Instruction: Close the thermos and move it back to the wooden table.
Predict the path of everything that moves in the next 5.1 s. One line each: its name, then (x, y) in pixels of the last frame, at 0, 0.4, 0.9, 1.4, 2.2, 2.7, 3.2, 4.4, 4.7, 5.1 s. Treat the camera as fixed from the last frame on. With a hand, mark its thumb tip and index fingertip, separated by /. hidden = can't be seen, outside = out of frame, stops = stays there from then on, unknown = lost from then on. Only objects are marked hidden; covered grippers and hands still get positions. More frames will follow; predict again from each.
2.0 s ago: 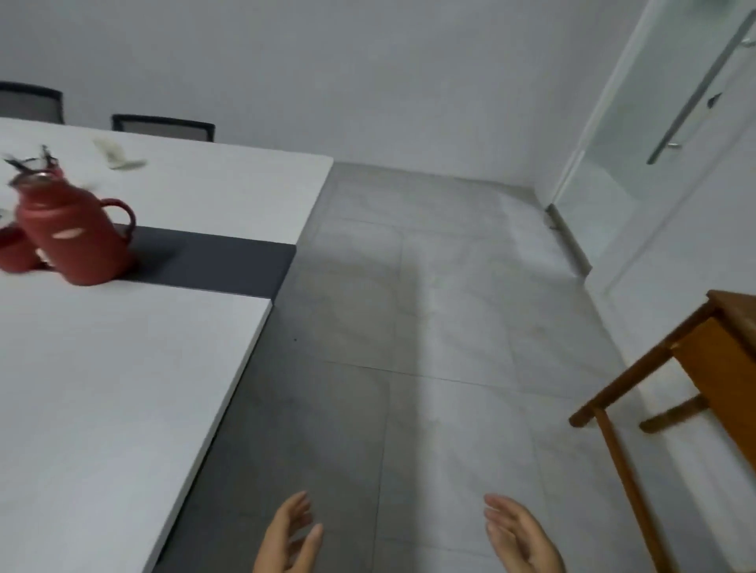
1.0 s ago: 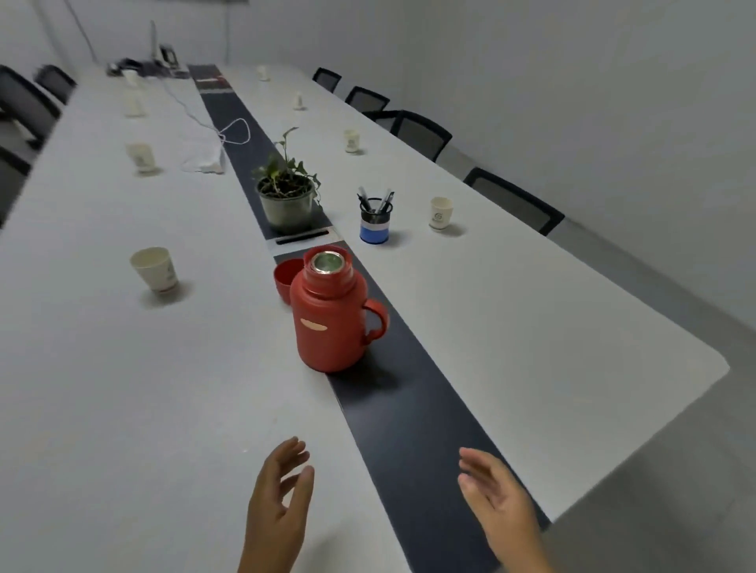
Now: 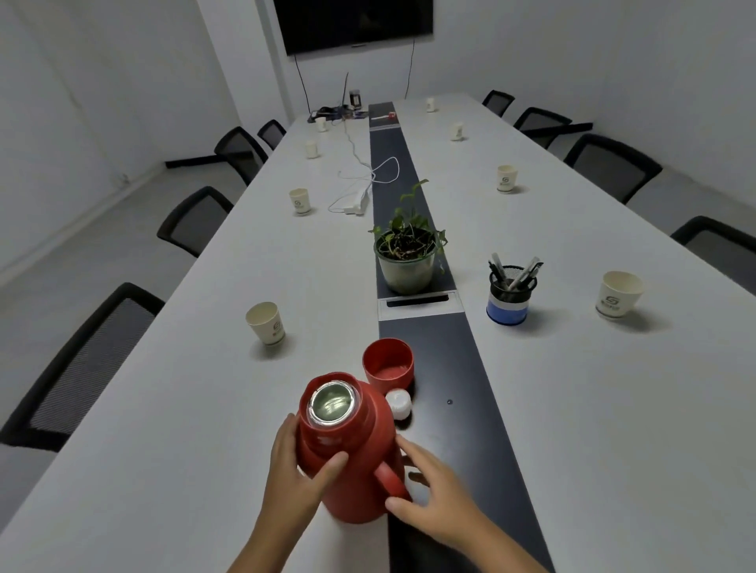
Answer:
red thermos with handle: (351, 449) (323, 451) (323, 449) (319, 447) (305, 481) (292, 480) (295, 471) (280, 503) (290, 497) (296, 498)
white thermos stopper: (398, 404) (398, 404) (402, 412) (327, 381) (282, 428) (276, 431) (276, 431) hidden hidden hidden
red cup-shaped thermos lid: (389, 364) (389, 364) (389, 364) (389, 364) hidden hidden (380, 367) (275, 434) (276, 446) (298, 446)
left hand: (350, 452)/(316, 407) (336, 455)/(295, 398) (334, 458)/(286, 401) (353, 495)/(307, 477) (308, 539)/(299, 518) (270, 522)/(248, 496) (269, 523)/(228, 493) (256, 505)/(231, 454) (275, 550)/(271, 514) (264, 539)/(271, 510)
right hand: (381, 496)/(389, 424) (389, 433)/(397, 409) (387, 427)/(408, 403) (319, 409)/(316, 363) (271, 441)/(264, 414) (299, 389)/(300, 373) (392, 384)/(393, 387) (276, 479)/(244, 389) (292, 469)/(227, 429) (226, 463)/(277, 392)

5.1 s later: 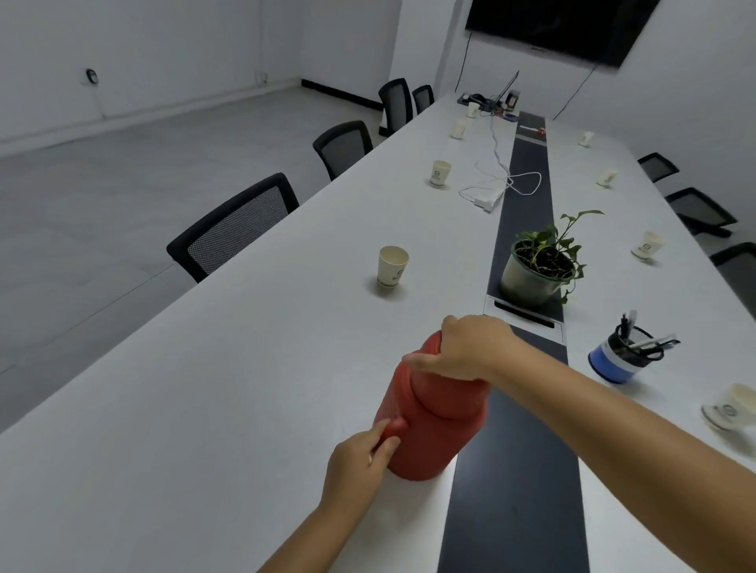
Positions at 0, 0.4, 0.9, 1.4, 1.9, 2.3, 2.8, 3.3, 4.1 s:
red thermos with handle: (430, 419) (434, 423) (437, 424) (438, 426) (441, 429) (440, 430) (439, 443) (439, 452) (439, 463)
red cup-shaped thermos lid: (448, 380) (450, 382) (453, 384) (458, 381) (455, 385) (455, 381) (455, 397) (453, 403) (456, 410)
left hand: (394, 435)/(403, 417) (396, 432)/(404, 421) (393, 433)/(398, 430) (393, 430)/(398, 432) (397, 434)/(410, 428) (398, 438)/(416, 423) (411, 442)/(404, 403) (412, 460)/(408, 415) (422, 477)/(410, 424)
right hand: (403, 363)/(443, 329) (432, 399)/(429, 340) (474, 411)/(416, 359) (480, 420)/(421, 353) (433, 402)/(434, 336) (473, 425)/(424, 358) (486, 431)/(423, 371) (441, 443)/(430, 361) (425, 405)/(436, 353)

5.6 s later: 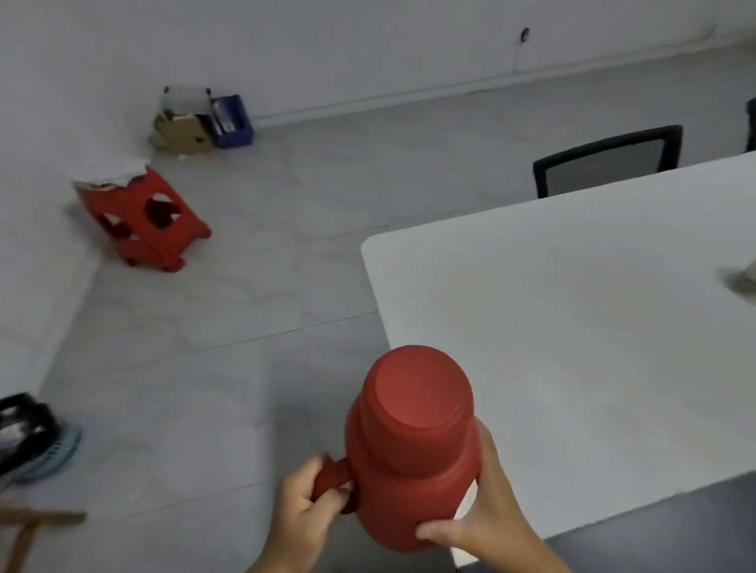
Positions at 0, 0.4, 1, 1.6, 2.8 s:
red thermos with handle: (412, 467) (125, 538) outside outside outside
red cup-shaped thermos lid: (417, 404) (111, 488) outside outside outside
right hand: (412, 546)/(447, 406) outside outside outside outside

